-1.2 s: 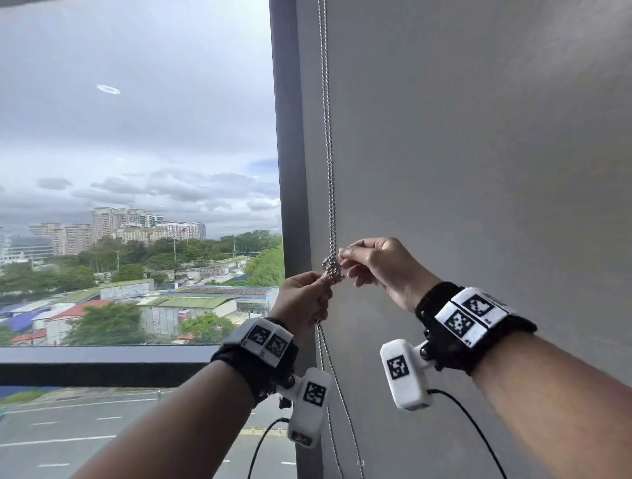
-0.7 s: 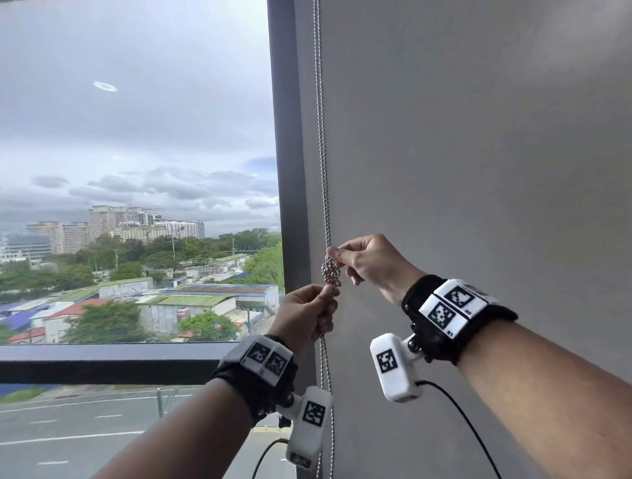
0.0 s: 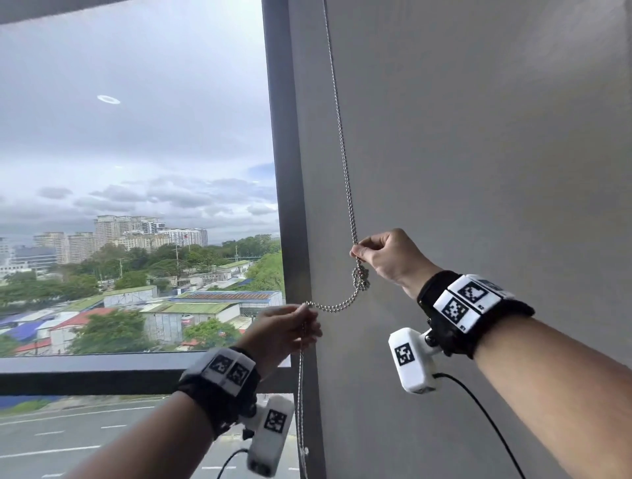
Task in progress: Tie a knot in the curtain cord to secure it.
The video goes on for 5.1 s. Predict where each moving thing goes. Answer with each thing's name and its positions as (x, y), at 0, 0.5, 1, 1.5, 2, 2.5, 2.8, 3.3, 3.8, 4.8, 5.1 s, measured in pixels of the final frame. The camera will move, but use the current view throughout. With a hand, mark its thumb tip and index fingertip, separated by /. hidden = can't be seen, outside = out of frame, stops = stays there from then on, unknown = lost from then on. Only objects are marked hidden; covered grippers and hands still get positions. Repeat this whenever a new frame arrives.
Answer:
silver beaded curtain cord: (360, 277) (334, 269) (331, 274) (336, 256) (330, 255) (329, 266) (316, 272) (319, 283) (333, 286) (317, 285) (319, 284)
left hand: (308, 309)/(317, 318) (335, 214)/(345, 220) (325, 247)/(338, 227) (351, 252)/(328, 237) (307, 245)/(298, 241) (294, 305)/(282, 314) (298, 340)/(284, 356) (315, 296)/(321, 306) (326, 274)/(325, 290) (323, 315)/(329, 322) (327, 324)/(333, 332)
right hand: (351, 247)/(351, 255) (339, 250)/(337, 256) (346, 248)/(349, 249) (339, 227)/(335, 223) (332, 247)/(323, 249) (332, 272)/(331, 279) (321, 269)/(323, 276) (312, 275)/(309, 286) (335, 277)/(337, 285) (320, 301)/(317, 307) (321, 308)/(318, 313)

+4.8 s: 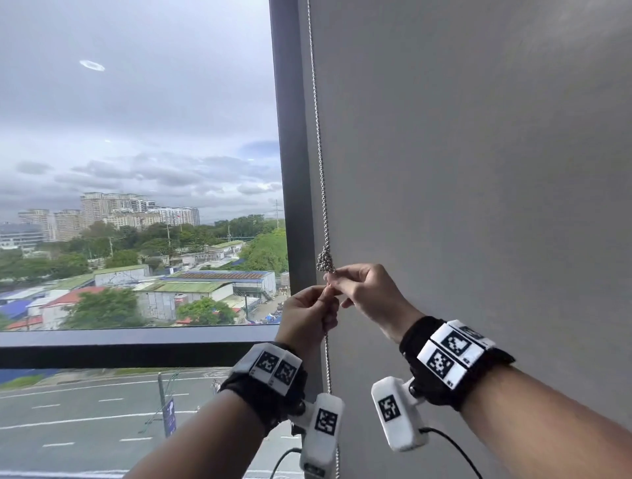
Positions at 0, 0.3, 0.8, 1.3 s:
left hand: (331, 290)/(338, 296) (334, 299)/(341, 306) (340, 314)/(344, 314) (340, 310)/(344, 307)
right hand: (329, 276)/(325, 281) (328, 283)/(325, 288) (330, 282)/(329, 288) (335, 280)/(336, 287)

